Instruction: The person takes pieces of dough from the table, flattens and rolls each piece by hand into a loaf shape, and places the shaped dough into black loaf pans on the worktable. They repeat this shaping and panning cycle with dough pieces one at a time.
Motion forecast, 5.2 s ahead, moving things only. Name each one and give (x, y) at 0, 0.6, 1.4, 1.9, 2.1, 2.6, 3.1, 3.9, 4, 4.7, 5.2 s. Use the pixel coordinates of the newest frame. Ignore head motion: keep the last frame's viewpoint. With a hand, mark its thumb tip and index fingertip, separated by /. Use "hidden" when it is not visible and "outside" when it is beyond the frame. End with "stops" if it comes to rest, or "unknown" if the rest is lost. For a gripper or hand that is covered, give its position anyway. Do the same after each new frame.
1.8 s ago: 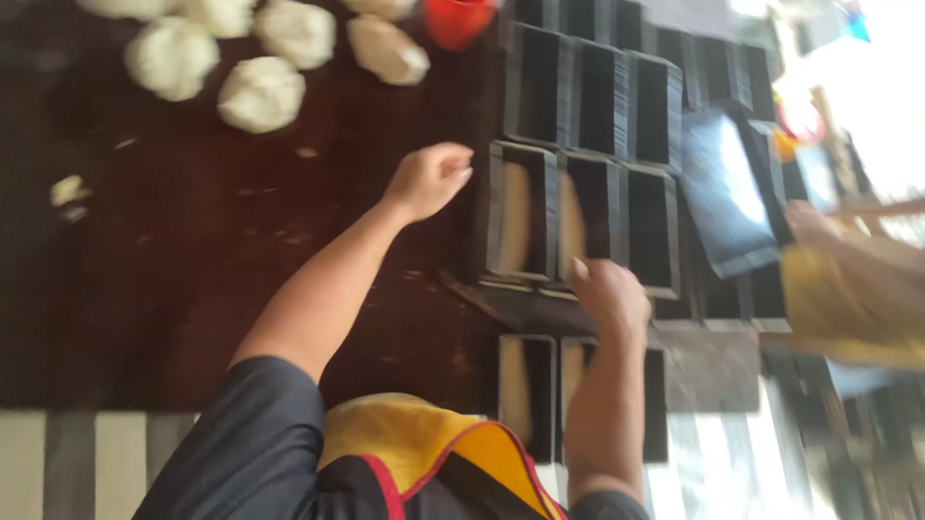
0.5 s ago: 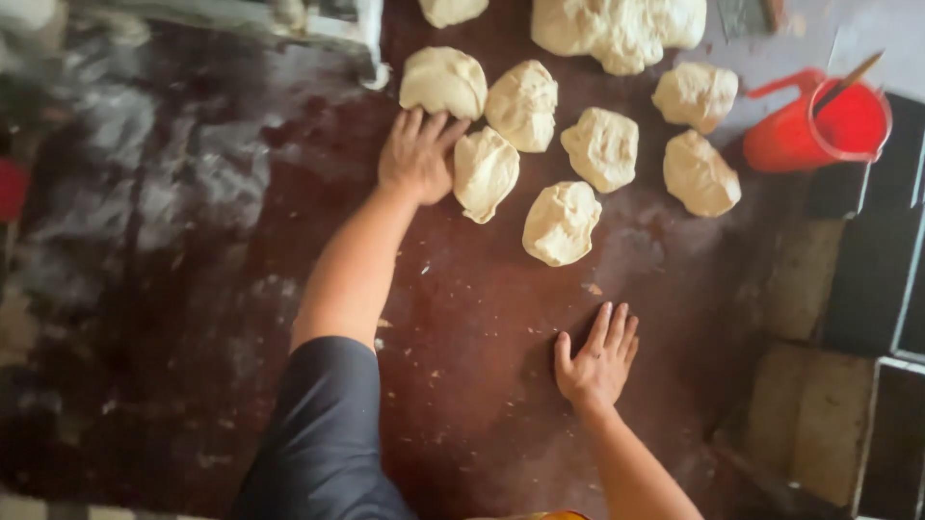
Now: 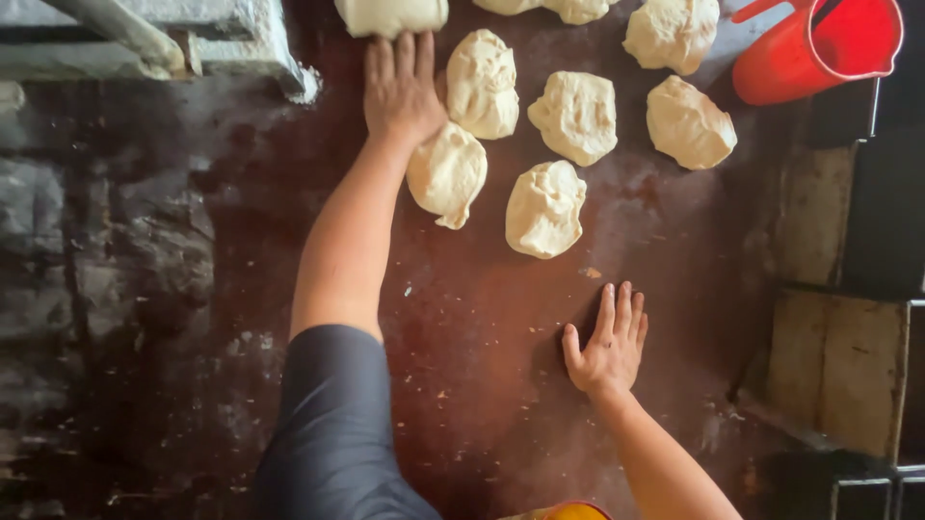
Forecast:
pale dough piece: (392, 13) (443, 21) outside outside outside (462, 517) (456, 519) outside outside outside outside
left hand: (442, 67)/(420, 23) (430, 31)/outside (446, 472)/(428, 444) outside outside (380, 431)/(353, 418) (425, 361)/(393, 334) (507, 421)/(477, 368) (470, 412)/(430, 367) (389, 447)/(369, 419) (463, 486)/(453, 475)
right hand: (568, 326)/(612, 285) (566, 326)/(610, 288) (545, 359)/(566, 315) outside/(539, 507) outside (535, 449)/(533, 437) (556, 440)/(557, 434) (553, 430)/(555, 426) (542, 434)/(544, 427) (508, 456)/(503, 436) (484, 490)/(480, 433)

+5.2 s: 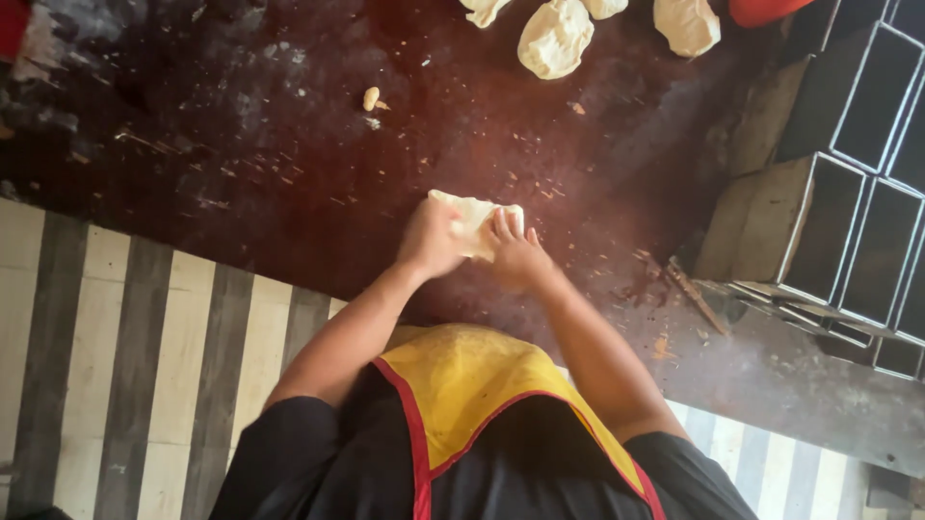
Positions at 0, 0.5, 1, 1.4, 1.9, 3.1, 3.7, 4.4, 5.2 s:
pale dough piece: (474, 224) (482, 233) (467, 232) (473, 246) (482, 232) (474, 251) (487, 281) (490, 277) (472, 189)
left hand: (468, 226)/(462, 214) (490, 238)/(490, 179) (497, 214)/(494, 171) (471, 242)/(463, 187) (481, 299)/(474, 227) (473, 321)/(473, 250) (480, 320)/(484, 256) (477, 295)/(471, 293) (484, 152)/(472, 113)
right hand: (476, 261)/(484, 214) (458, 203)/(459, 200) (465, 185)/(464, 179) (479, 235)/(482, 195) (481, 292)/(486, 230) (473, 300)/(488, 246) (485, 300)/(492, 252) (527, 271)/(522, 260) (473, 155)/(489, 121)

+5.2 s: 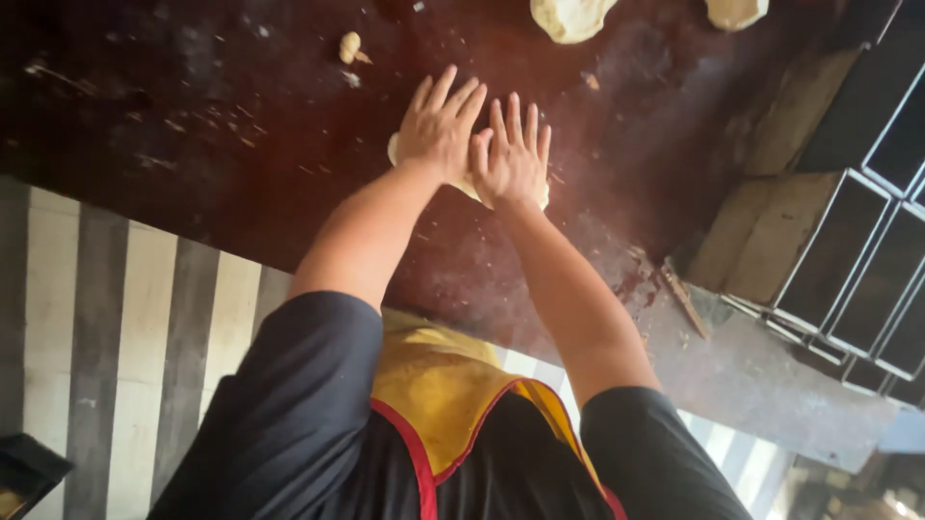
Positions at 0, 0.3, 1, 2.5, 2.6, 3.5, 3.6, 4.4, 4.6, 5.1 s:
pale dough piece: (468, 175) (464, 245) (471, 212) (506, 202) (505, 204) (489, 196) (492, 177) (507, 222) (497, 276) outside
left hand: (488, 136)/(482, 88) (469, 267)/(472, 232) (469, 235)/(479, 198) (507, 238)/(524, 207) (505, 241)/(526, 209) (487, 213)/(492, 158) (503, 140)/(496, 75) (454, 225)/(458, 200) (459, 283)/(469, 264) outside
right hand: (475, 139)/(499, 100) (455, 283)/(485, 241) (465, 243)/(492, 200) (510, 236)/(539, 198) (513, 242)/(541, 205) (521, 228)/(566, 197) (545, 179)/(587, 150) (547, 256)/(558, 223) (539, 301)/(542, 271) outside

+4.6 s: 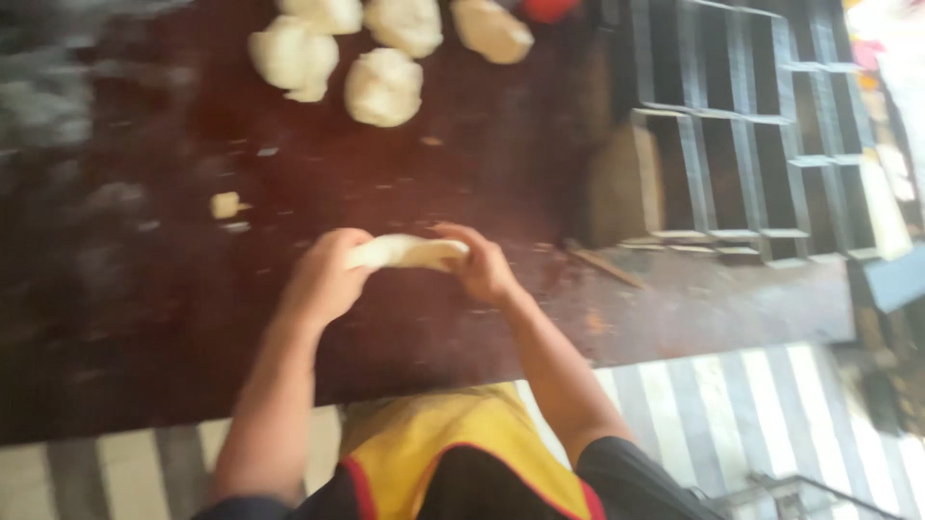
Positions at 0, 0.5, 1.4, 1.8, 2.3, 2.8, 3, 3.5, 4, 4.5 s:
pale dough piece: (408, 253) (701, 203) (763, 186) stops
pale dough piece: (384, 87) (384, 87) (384, 87) (384, 87) (384, 87) (359, 45) (373, 134) (416, 270) (417, 258) (451, 261)
left hand: (367, 262)/(367, 244) (777, 193)/(834, 154) (470, 159)/(454, 144) (362, 270)/(311, 242) (331, 203)/(284, 162) (338, 199)/(292, 159) (343, 205)/(300, 165) (344, 287)/(384, 251) (326, 266)/(321, 257) (449, 261)/(438, 260)
right hand: (451, 256)/(440, 230) (774, 268)/(805, 235) (804, 258)/(788, 258) (738, 208)/(734, 192) (432, 65)/(458, 62) (367, 57)/(380, 42) (392, 124)/(397, 81) (473, 271)/(474, 250) (502, 244)/(500, 240) (467, 213)/(465, 193)

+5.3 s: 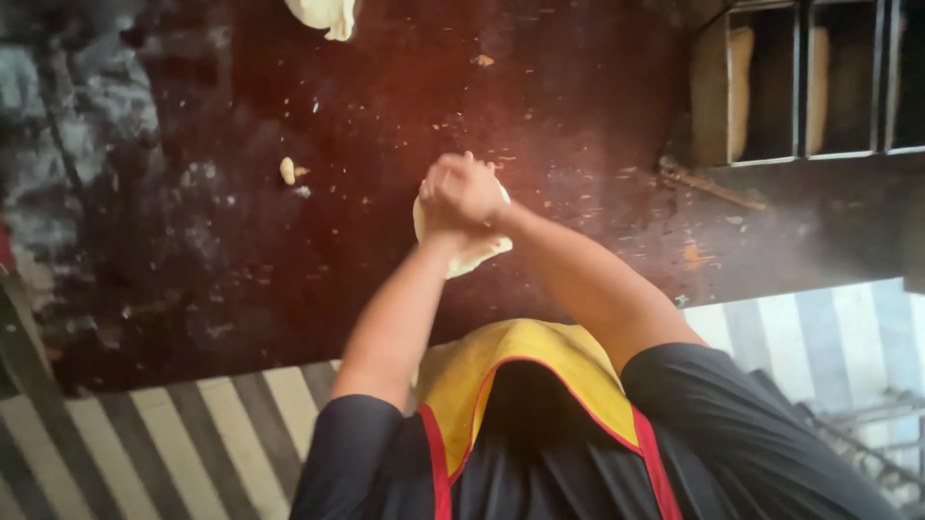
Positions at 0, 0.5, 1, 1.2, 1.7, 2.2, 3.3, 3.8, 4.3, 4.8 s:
pale dough piece: (462, 231) (464, 238) (462, 201) (468, 237) (464, 243) (458, 252) (460, 246) (438, 200) (440, 179) (446, 209)
left hand: (507, 230)/(486, 157) (455, 237)/(449, 202) (488, 271)/(453, 192) (450, 239)/(439, 199) (480, 307)/(458, 251) (459, 289)/(447, 248) (467, 232)/(454, 213) (423, 161)/(418, 151) (423, 136)/(398, 103) (459, 204)/(443, 160)
right hand: (439, 184)/(435, 180) (478, 234)/(462, 207) (494, 255)/(470, 191) (493, 183)/(486, 166) (471, 313)/(472, 247) (493, 249)/(473, 232) (467, 221)/(462, 200) (411, 158)/(416, 118) (414, 129)/(434, 81) (444, 212)/(454, 158)

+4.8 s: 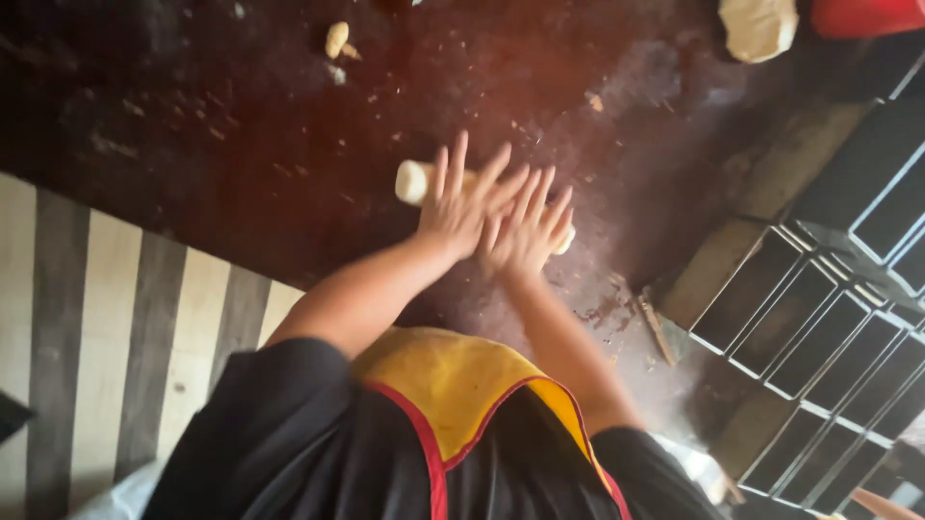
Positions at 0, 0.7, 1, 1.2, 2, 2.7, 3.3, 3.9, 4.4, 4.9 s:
pale dough piece: (484, 205) (500, 170) (491, 166) (482, 203) (455, 283) outside outside outside hidden hidden
pale dough piece: (757, 26) (757, 26) (757, 26) (757, 26) (757, 26) (757, 26) (757, 26) (757, 26) (757, 26) (834, 128)
left hand: (508, 215)/(524, 168) (502, 131)/(498, 67) (503, 88)/(484, 22) (468, 232)/(454, 162) (430, 270)/(441, 220) outside (885, 417)/(894, 402) (559, 212)/(531, 162) (579, 205)/(547, 151) (577, 204)/(553, 146)
right hand: (488, 211)/(532, 171) (527, 167)/(557, 131) (539, 135)/(575, 97) (503, 231)/(527, 195) (515, 333)/(524, 303) outside (843, 473)/(842, 480) (765, 349)/(791, 334) (861, 135)/(834, 134) (834, 169)/(878, 142)

